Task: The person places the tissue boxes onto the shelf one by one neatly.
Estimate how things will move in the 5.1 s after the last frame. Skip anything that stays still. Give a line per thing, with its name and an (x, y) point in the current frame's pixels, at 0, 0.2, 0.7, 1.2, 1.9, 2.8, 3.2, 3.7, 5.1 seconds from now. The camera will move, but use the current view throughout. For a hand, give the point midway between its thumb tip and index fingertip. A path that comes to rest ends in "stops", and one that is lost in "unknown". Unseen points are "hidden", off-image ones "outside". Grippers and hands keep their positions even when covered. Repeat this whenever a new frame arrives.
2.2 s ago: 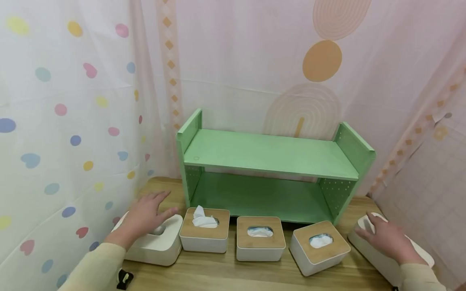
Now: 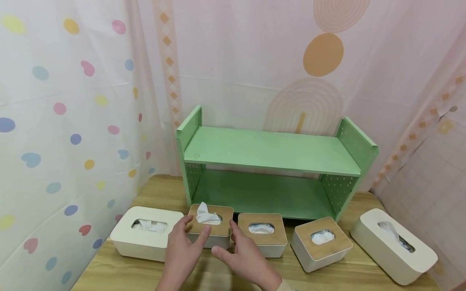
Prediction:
white tissue box with wooden lid: (210, 225) (210, 226) (212, 226) (212, 226) (212, 222) (213, 205) (213, 204) (213, 203) (214, 197)
left hand: (191, 219) (190, 219) (190, 221) (191, 222) (191, 222) (188, 206) stops
right hand: (212, 231) (212, 233) (215, 232) (216, 231) (215, 228) (218, 208) (220, 205) stops

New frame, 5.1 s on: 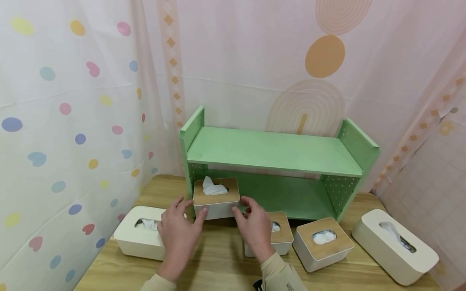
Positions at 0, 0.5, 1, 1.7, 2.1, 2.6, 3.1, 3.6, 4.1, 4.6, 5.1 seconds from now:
white tissue box with wooden lid: (216, 197) (217, 197) (216, 194) (219, 188) stops
left hand: (191, 205) (191, 206) (192, 202) (195, 201) (195, 200) (200, 201) (226, 222) (238, 229) (238, 227) (235, 225) (236, 218)
right hand: (226, 203) (228, 199) (228, 199) (224, 198) (223, 199) (232, 201) (268, 217) (269, 228) (269, 226) (269, 222) (270, 218)

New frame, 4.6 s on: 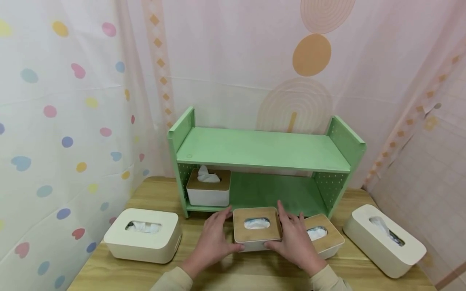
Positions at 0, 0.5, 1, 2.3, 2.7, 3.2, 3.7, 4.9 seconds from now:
white tissue box with wooden lid: (257, 229) (258, 223) (263, 213) (261, 199) (259, 196) (259, 196) (258, 193) (257, 189)
left hand: (227, 224) (228, 218) (233, 206) (235, 209) (235, 207) (235, 212) (235, 209) (235, 205)
right hand: (261, 221) (262, 216) (268, 206) stops

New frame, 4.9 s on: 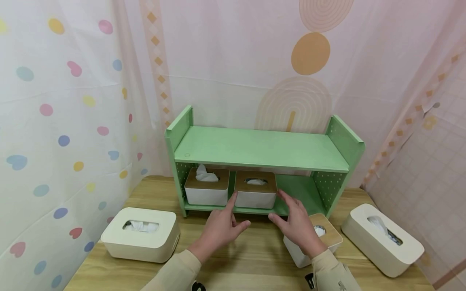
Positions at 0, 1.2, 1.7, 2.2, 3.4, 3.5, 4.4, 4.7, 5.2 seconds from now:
white tissue box with wooden lid: (315, 239) (315, 239) (310, 240) (293, 242) (284, 241) (284, 241) (307, 217) (308, 211) (306, 203)
left hand: (233, 205) (250, 234) (275, 254) (264, 243) (254, 234) (254, 234) (276, 212) (278, 207) (278, 202)

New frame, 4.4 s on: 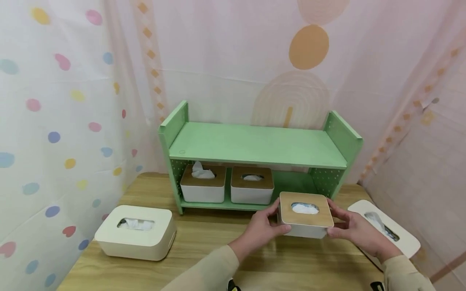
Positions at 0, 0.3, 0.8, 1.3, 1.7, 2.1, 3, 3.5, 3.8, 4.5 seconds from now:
white tissue box with wooden lid: (304, 214) (305, 209) (304, 200) (303, 197) (301, 193) (300, 189) stops
left hand: (273, 210) (276, 204) (275, 199) (276, 203) (279, 206) (278, 202) (276, 198) (269, 217) (252, 232) (226, 238)
right hand: (312, 211) (313, 206) (313, 201) (314, 201) (310, 203) (309, 204) (306, 201) (316, 209) (357, 202) (378, 213)

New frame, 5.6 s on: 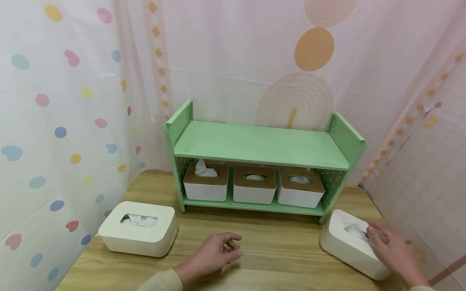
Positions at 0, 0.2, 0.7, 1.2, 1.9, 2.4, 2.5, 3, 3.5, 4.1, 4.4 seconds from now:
large cream tissue box: (357, 243) (341, 246) (289, 247) (253, 244) (246, 241) (247, 241) (246, 241) (246, 240) (246, 236) (243, 223) (239, 196)
left hand: (232, 245) (236, 246) (236, 241) (216, 233) (206, 236) (211, 235) (211, 235) (211, 233) (209, 229) (202, 215) (196, 187)
right hand: (356, 221) (338, 224) (285, 223) (249, 220) (259, 228) (261, 233) (261, 234) (260, 232) (262, 228) (263, 216) (263, 189)

